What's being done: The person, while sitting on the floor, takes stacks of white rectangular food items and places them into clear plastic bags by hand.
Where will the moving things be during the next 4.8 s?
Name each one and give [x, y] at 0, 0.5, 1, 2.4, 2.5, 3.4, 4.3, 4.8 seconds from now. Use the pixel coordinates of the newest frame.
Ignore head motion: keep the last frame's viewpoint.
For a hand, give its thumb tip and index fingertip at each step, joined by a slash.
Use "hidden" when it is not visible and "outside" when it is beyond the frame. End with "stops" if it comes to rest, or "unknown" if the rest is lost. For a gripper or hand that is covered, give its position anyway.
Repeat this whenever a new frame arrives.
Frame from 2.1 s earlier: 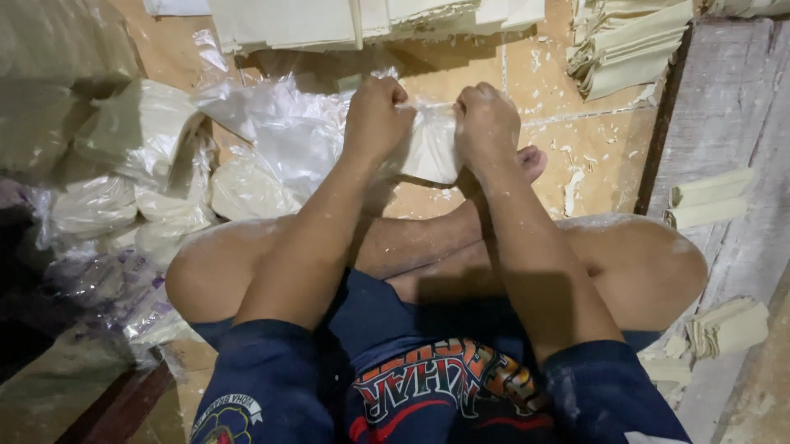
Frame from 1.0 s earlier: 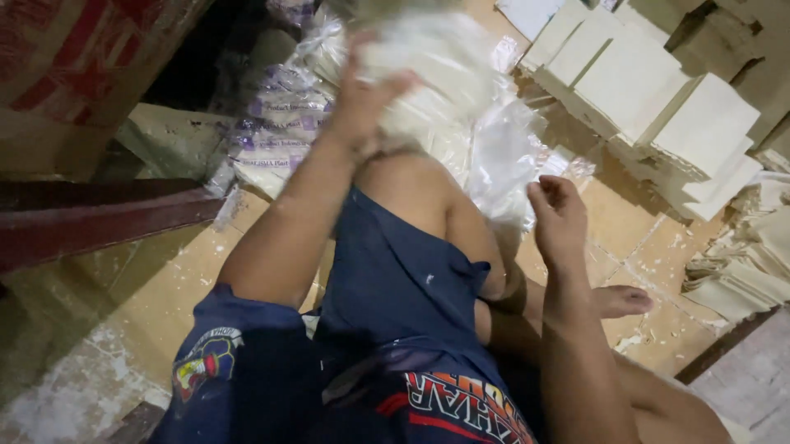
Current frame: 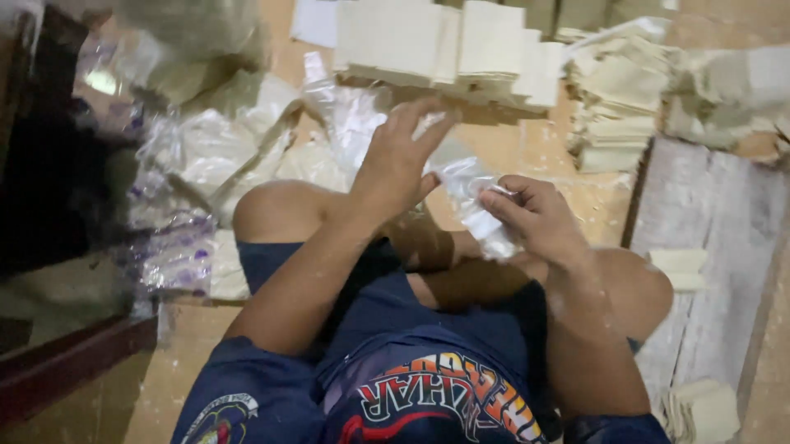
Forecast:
clear plastic bag: [469, 191] [521, 163] [503, 202] [532, 238] [545, 234] [509, 244] [488, 224] [474, 235]
clear plastic bag: hidden hidden hidden [454, 182] [455, 183] [416, 165] stops
stack of white rectangular sheets: [377, 37] [377, 37] [377, 37] [377, 37] [377, 37] [377, 37] [396, 73] [400, 71]
left hand: [435, 181]/[459, 118] [448, 182]/[451, 178] [461, 213]/[457, 208] [432, 162]/[429, 165] [445, 167]/[439, 161] [494, 218]/[491, 221] [405, 71]/[377, 62] [425, 75]/[409, 62]
right hand: [479, 199]/[494, 217] [662, 186]/[642, 176] [502, 231]/[504, 238] [550, 234]/[559, 269] [563, 230]/[554, 262] [517, 241]/[540, 273] [508, 212]/[524, 229] [510, 220]/[504, 211]

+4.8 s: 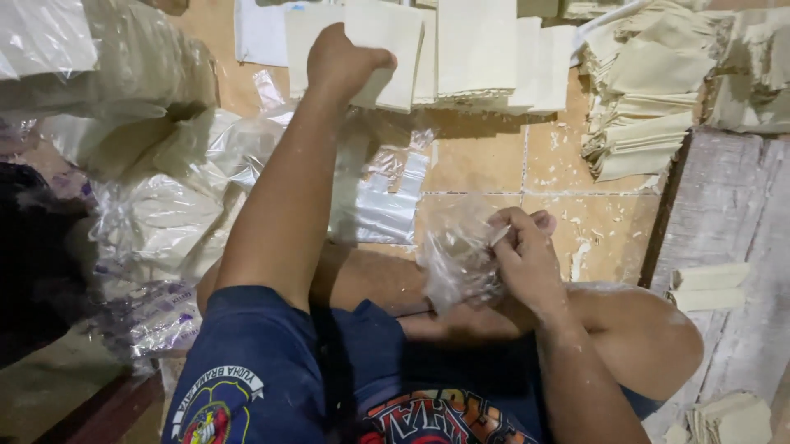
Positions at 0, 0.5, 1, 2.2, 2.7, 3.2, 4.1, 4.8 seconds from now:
clear plastic bag: [459, 257] [476, 243] [514, 301] [442, 169] [439, 223] [431, 228] [437, 218] [438, 196]
stack of white rectangular sheets: [364, 52] [352, 72] [444, 323] [451, 168] [442, 230] [431, 239] [437, 227] [438, 203]
left hand: [387, 65]/[367, 48] [369, 91]/[344, 56] [465, 365]/[379, 238] [427, 172]/[419, 154] [390, 197]/[400, 208] [429, 178]/[451, 160] [459, 190]/[451, 193] [423, 223]/[433, 144]
right hand: [499, 237]/[492, 225] [518, 230]/[518, 232] [535, 243]/[528, 267] [448, 251]/[435, 266] [484, 231]/[482, 246] [453, 239]/[463, 253] [457, 198]/[459, 181] [481, 162]/[488, 149]

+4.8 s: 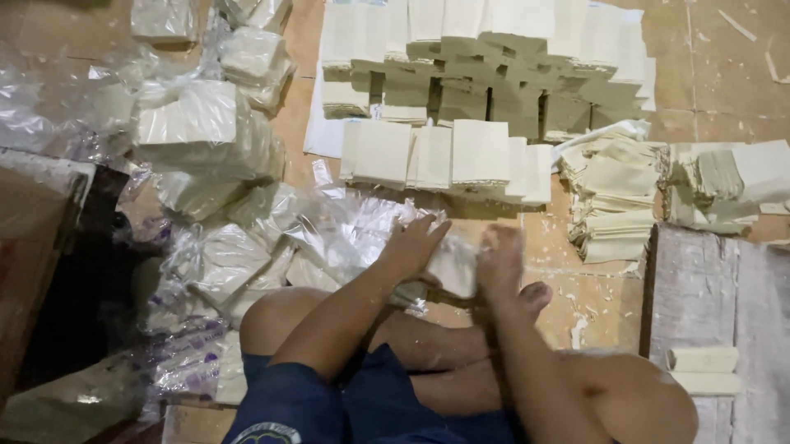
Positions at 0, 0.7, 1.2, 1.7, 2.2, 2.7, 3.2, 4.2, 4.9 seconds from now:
clear plastic bag: [452, 265] [451, 273] [461, 274] [455, 288] [454, 287] [463, 258] [366, 222] [224, 207] [224, 207]
stack of white rectangular sheets: [452, 268] [451, 277] [461, 277] [454, 291] [453, 290] [464, 260] [368, 225] [223, 209] [223, 209]
clear plastic bag: hidden hidden hidden hidden hidden hidden hidden [390, 269] [455, 319]
left hand: [439, 286]/[449, 223] [427, 238]/[425, 239] [458, 252]/[463, 249] [450, 259]/[448, 262] [447, 274]/[439, 248] [459, 245]/[440, 228] [362, 220]/[352, 209] [294, 188]/[290, 187] [449, 302]/[455, 274]
right hand: [487, 240]/[492, 232] [494, 248]/[499, 243] [468, 249]/[461, 226] [460, 260]/[459, 248] [476, 263]/[483, 265] [480, 245]/[479, 257] [436, 233]/[420, 229] [422, 281]/[429, 265] [509, 298]/[509, 283]

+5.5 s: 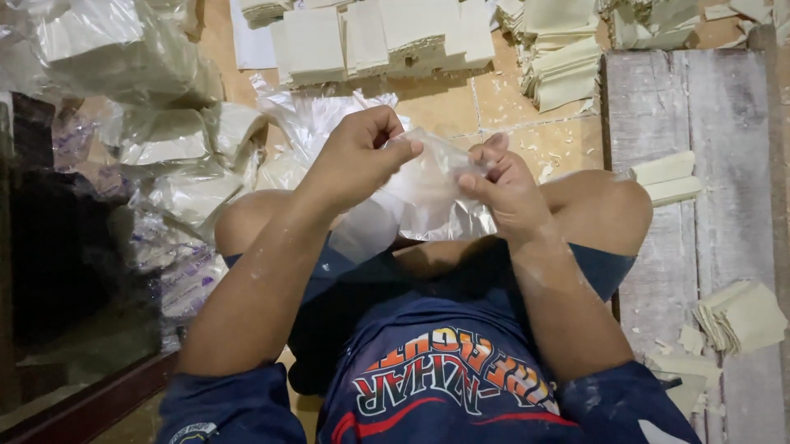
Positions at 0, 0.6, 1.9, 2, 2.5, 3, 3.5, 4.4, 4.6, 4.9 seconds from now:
clear plastic bag: [420, 191] [414, 204] [422, 190] [416, 181] [439, 170] [421, 175] [413, 197] [443, 187] [401, 181] [362, 133]
stack of white rectangular sheets: [310, 46] [310, 46] [310, 46] [310, 46] [310, 46] [311, 70] [308, 57] [423, 196] [398, 182] [359, 124]
left hand: [409, 146]/[399, 153] [397, 159]/[386, 184] [398, 197]/[402, 189] [374, 179]/[376, 171] [361, 138]/[362, 118] [316, 75]/[290, 76] [311, 79]/[293, 55] [398, 225]/[424, 172] [388, 186]/[381, 162] [367, 148]/[351, 132]
right hand: [461, 177]/[462, 167] [477, 199]/[478, 139] [412, 190]/[434, 211] [423, 188]/[445, 206] [488, 169]/[469, 135] [456, 163]/[456, 166] [451, 182]/[454, 178] [458, 141]/[449, 161] [430, 175]/[429, 176] [395, 224]/[391, 224]

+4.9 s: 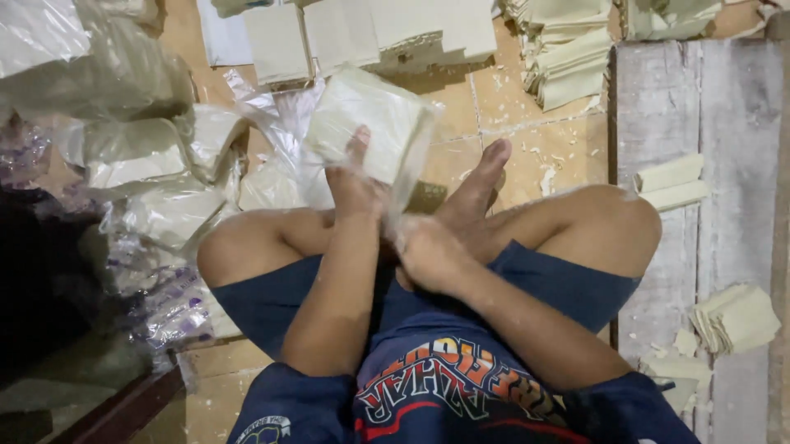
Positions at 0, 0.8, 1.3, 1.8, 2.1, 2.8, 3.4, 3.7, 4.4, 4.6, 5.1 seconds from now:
clear plastic bag: [368, 133] [413, 158] [400, 157] [418, 166] [429, 172] [434, 158] [419, 184] [418, 180] [422, 174] [426, 180] [419, 174]
stack of white rectangular sheets: [367, 126] [414, 155] [400, 157] [414, 159] [420, 159] [433, 161] [419, 192] [418, 184] [422, 178] [427, 184] [419, 178]
left hand: [373, 148]/[355, 129] [369, 138]/[383, 128] [379, 126]/[394, 119] [415, 173]/[414, 163] [421, 182]/[412, 181] [421, 198]/[408, 134] [426, 177]/[416, 159] [377, 166]/[379, 161] [421, 159]/[419, 147] [418, 163]/[419, 163] [410, 170]/[403, 157]
right hand: [406, 233]/[401, 231] [456, 148]/[447, 165] [422, 183]/[430, 187] [419, 174]/[413, 149] [426, 174]/[424, 164] [466, 135]/[464, 115] [437, 149]/[439, 154] [464, 154]/[470, 154] [429, 162]/[418, 132] [427, 162]/[420, 146] [445, 156]/[446, 159]

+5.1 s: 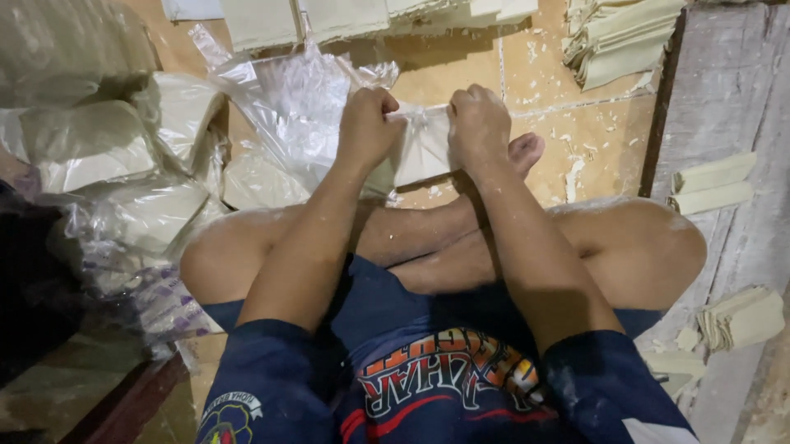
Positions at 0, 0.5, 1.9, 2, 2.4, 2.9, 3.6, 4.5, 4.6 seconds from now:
clear plastic bag: [422, 146] [396, 155] outside stops
stack of white rectangular sheets: [422, 150] [397, 158] outside stops
clear plastic bag: hidden hidden [339, 146] [343, 143] [373, 140] [431, 157] [413, 173] [423, 191] [426, 193]
left hand: [408, 130]/[399, 114] [423, 146]/[401, 108] [107, 117]/[4, 115] [208, 120]/[159, 83] [385, 181]/[367, 114] [364, 152]/[380, 147] [364, 143]/[365, 111] [389, 202]/[393, 199] [397, 205]/[397, 198]
right hand: [450, 114]/[451, 116] [407, 148]/[416, 116] [380, 149]/[378, 133] [381, 166]/[373, 141] [398, 140]/[408, 139] [496, 78]/[507, 87] [444, 160]/[468, 145] [430, 179]/[466, 218] [427, 189]/[455, 205]

